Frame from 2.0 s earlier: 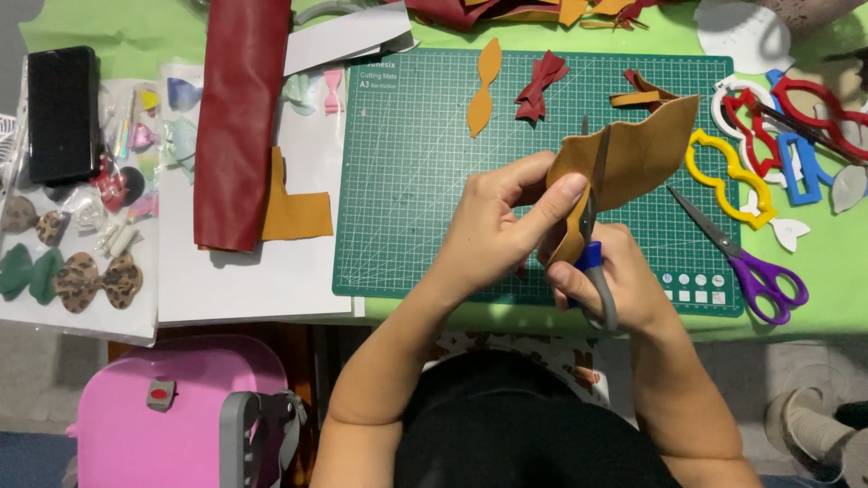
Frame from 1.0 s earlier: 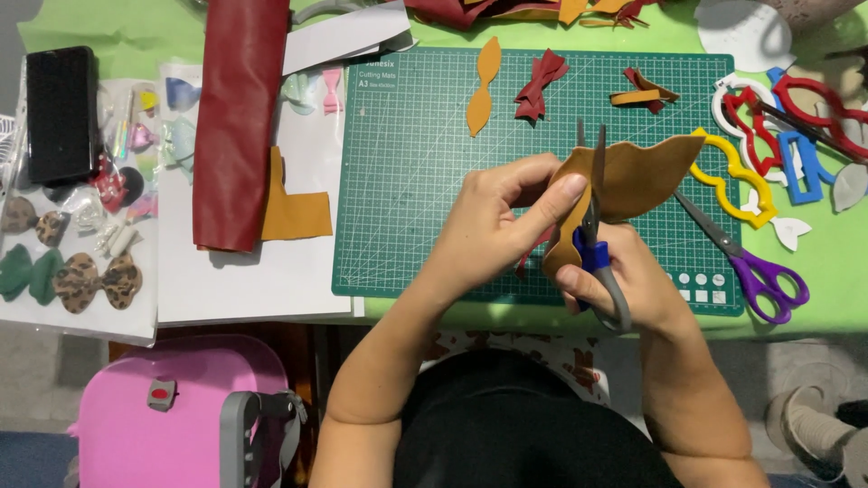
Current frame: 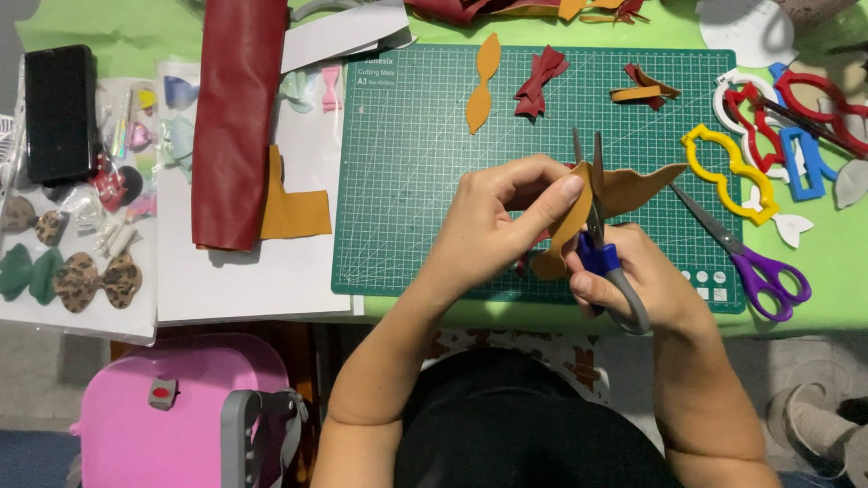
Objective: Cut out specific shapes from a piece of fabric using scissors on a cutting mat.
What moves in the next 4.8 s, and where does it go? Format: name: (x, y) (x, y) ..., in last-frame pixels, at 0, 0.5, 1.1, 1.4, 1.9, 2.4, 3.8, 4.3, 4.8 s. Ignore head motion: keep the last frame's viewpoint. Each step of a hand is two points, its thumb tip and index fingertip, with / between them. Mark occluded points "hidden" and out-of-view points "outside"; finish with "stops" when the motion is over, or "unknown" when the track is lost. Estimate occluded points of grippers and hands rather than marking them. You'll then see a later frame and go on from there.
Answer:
blue and gray scissors: (597, 239) (601, 242) (607, 246) (606, 245) (598, 249) (578, 213) (678, 186) (603, 274) (595, 264)
mustard yellow fabric sheet: (624, 191) (625, 203) (627, 210) (623, 203) (631, 204) (611, 184) (593, 149) (555, 152) (558, 163)
red and mustard two-sided bow cutout: hidden hidden hidden hidden (584, 235) (544, 217) (477, 82) stops
left hand: (578, 183)/(587, 203) (582, 194)/(592, 217) (586, 202)/(579, 230) (578, 191)/(577, 217) (585, 197)/(598, 209) (542, 169)/(549, 180) (591, 184)/(585, 156) (571, 197)/(550, 224) (582, 205)/(510, 253)
right hand: (559, 283)/(576, 290) (560, 286)/(568, 283) (575, 290)/(594, 290) (574, 288)/(591, 286) (543, 275)/(557, 292) (539, 237)/(551, 248) (619, 199)/(628, 190) (567, 302)/(572, 281) (558, 298)/(567, 277)

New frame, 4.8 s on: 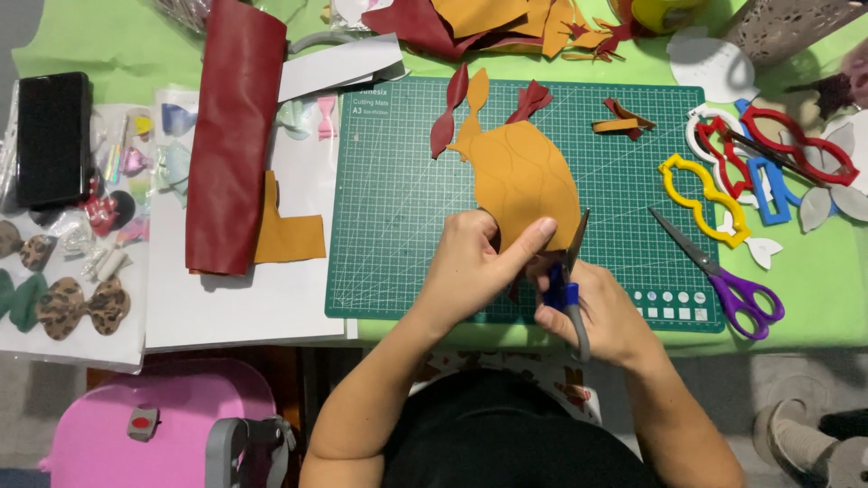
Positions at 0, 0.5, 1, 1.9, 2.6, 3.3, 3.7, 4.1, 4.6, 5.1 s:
left hand: (548, 226)/(482, 272) (548, 228)/(483, 277) (551, 231)/(513, 269) (561, 236)/(552, 284) (568, 238)/(556, 277) (568, 244)/(554, 279) (556, 245)/(543, 268) (563, 231)/(539, 206) (558, 231)/(521, 203) (557, 230)/(520, 201)
right hand: (530, 315)/(540, 295) (534, 310)/(547, 300) (532, 313)/(545, 306) (529, 312)/(536, 320) (529, 316)/(534, 309) (535, 318)/(540, 315) (535, 314)/(548, 315) (533, 315)/(551, 323) (537, 305)/(544, 314) (541, 308)/(558, 322)

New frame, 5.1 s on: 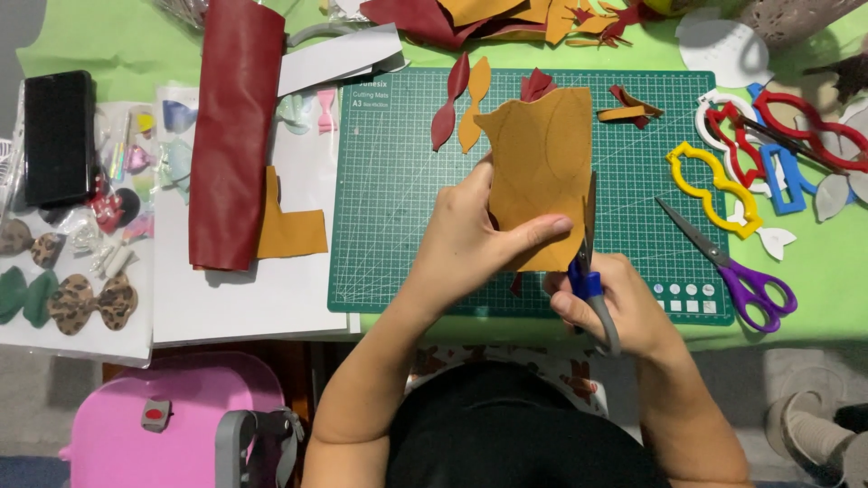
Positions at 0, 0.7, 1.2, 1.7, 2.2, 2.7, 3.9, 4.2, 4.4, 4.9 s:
blue and gray scissors: (585, 268) (585, 268) (584, 273) (586, 269) (588, 272) (589, 270) (595, 277) (607, 299) (604, 310) (600, 315)
mustard yellow fabric sheet: (541, 174) (553, 178) (553, 181) (563, 185) (565, 185) (564, 189) (565, 204) (569, 221) (565, 225) (561, 223)
left hand: (564, 217)/(526, 188) (565, 223)/(537, 182) (565, 221)/(544, 146) (573, 227)/(549, 152) (576, 227)/(544, 156) (576, 233)/(547, 150) (572, 214)/(553, 228) (575, 228)/(511, 258) (575, 231)/(512, 268) (571, 228)/(502, 267)
right hand: (547, 297)/(565, 312) (548, 299)/(556, 303) (551, 304)/(570, 312) (557, 304)/(568, 321) (562, 310)/(554, 316) (558, 305)/(567, 303) (557, 305)/(569, 304) (558, 305)/(570, 302) (556, 312)/(567, 296) (558, 300)/(571, 300)

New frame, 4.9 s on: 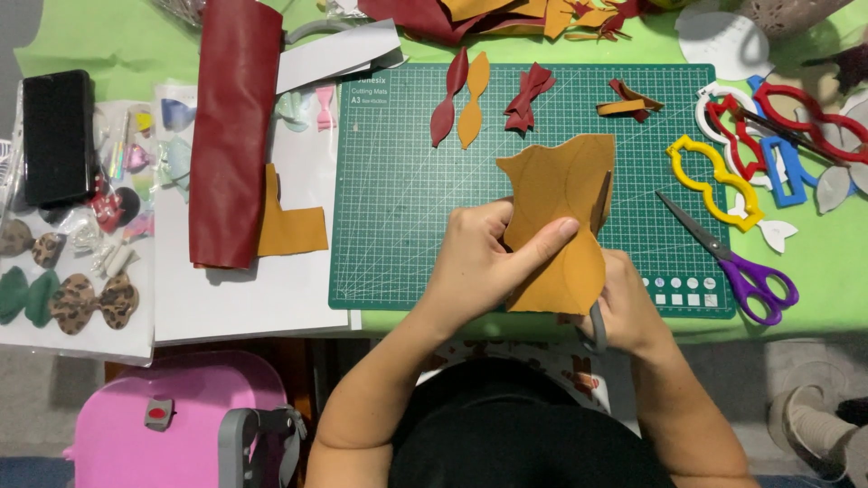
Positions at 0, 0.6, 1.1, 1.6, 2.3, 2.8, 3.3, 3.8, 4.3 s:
blue and gray scissors: (598, 312) (597, 330) (605, 223) (596, 216) (589, 228) (581, 251) (583, 258) (582, 257) (587, 262)
mustard yellow fabric sheet: (557, 220) (558, 232) (567, 243) (560, 241) (553, 243) (546, 252) (539, 254) (538, 256) (532, 259)
left hand: (568, 224)/(499, 264) (571, 206)/(548, 224) (583, 214)/(556, 239) (576, 208)/(543, 243) (574, 198)/(548, 228) (573, 203)/(535, 239) (572, 213)/(527, 246) (572, 212)/(541, 245) (569, 213)/(539, 245)
right hand: (556, 297)/(569, 297) (538, 303)/(564, 301) (537, 289)/(558, 292) (568, 311)/(579, 314) (543, 287)/(554, 300) (544, 288)/(538, 287) (544, 291)/(561, 297) (539, 286)/(555, 291) (551, 291)/(572, 300)

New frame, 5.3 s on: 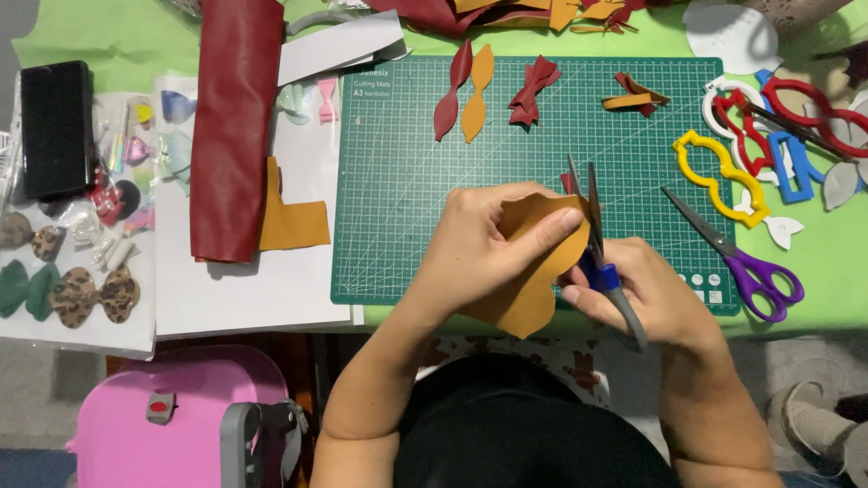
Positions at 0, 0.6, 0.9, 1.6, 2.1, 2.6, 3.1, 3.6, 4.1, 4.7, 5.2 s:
blue and gray scissors: (599, 260) (601, 263) (600, 265) (597, 246) (629, 185) (663, 180) (577, 283) (575, 250) stops
mustard yellow fabric sheet: (533, 262) (534, 261) (556, 270) (551, 267) (530, 235) (589, 137) (558, 139) (575, 148) stops
left hand: (573, 215)/(576, 217) (571, 215)/(572, 217) (579, 211)/(584, 219) (578, 203)/(578, 208) (512, 164)/(519, 131) (563, 190)/(564, 189) (532, 168)/(541, 174) (540, 187)/(552, 185) (544, 192)/(560, 192) (555, 191)/(550, 211) (550, 190)/(554, 207)
right hand: (564, 295)/(581, 298) (566, 296)/(582, 304) (563, 286)/(577, 289) (567, 260)/(569, 270) (589, 221)/(585, 217) (588, 181)/(594, 159) (550, 327)/(550, 309) (539, 289)/(551, 274) (538, 294)/(555, 288) (532, 291)/(537, 284) (528, 292)/(532, 287)

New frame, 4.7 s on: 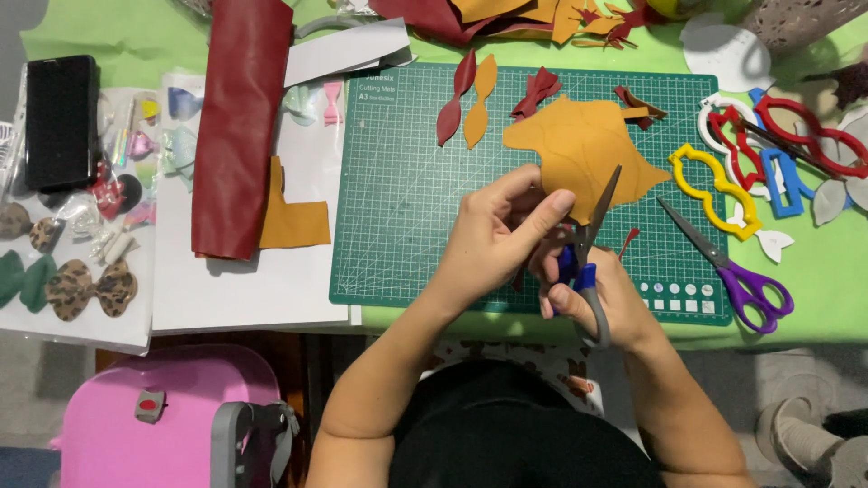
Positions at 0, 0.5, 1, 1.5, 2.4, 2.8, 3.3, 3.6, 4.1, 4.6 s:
mustard yellow fabric sheet: (587, 153) (583, 151) (583, 149) (584, 147) (587, 150) (589, 158) (595, 160) (599, 162) (601, 170) (595, 176)
left hand: (564, 196)/(558, 216) (558, 195)/(561, 212) (566, 194)/(560, 223) (570, 200)/(548, 231) (564, 206)/(554, 232) (564, 204)/(560, 233) (566, 204)/(558, 234) (568, 207)/(568, 230) (566, 200)/(577, 218) (568, 210)/(564, 220)
right hand: (537, 294)/(541, 288) (533, 295)/(536, 291) (535, 293)/(545, 288) (537, 289)/(548, 290) (542, 289)/(553, 295) (543, 298)/(559, 303) (546, 292)/(562, 301) (546, 294)/(565, 305) (552, 292)/(542, 298) (539, 288)/(531, 293)

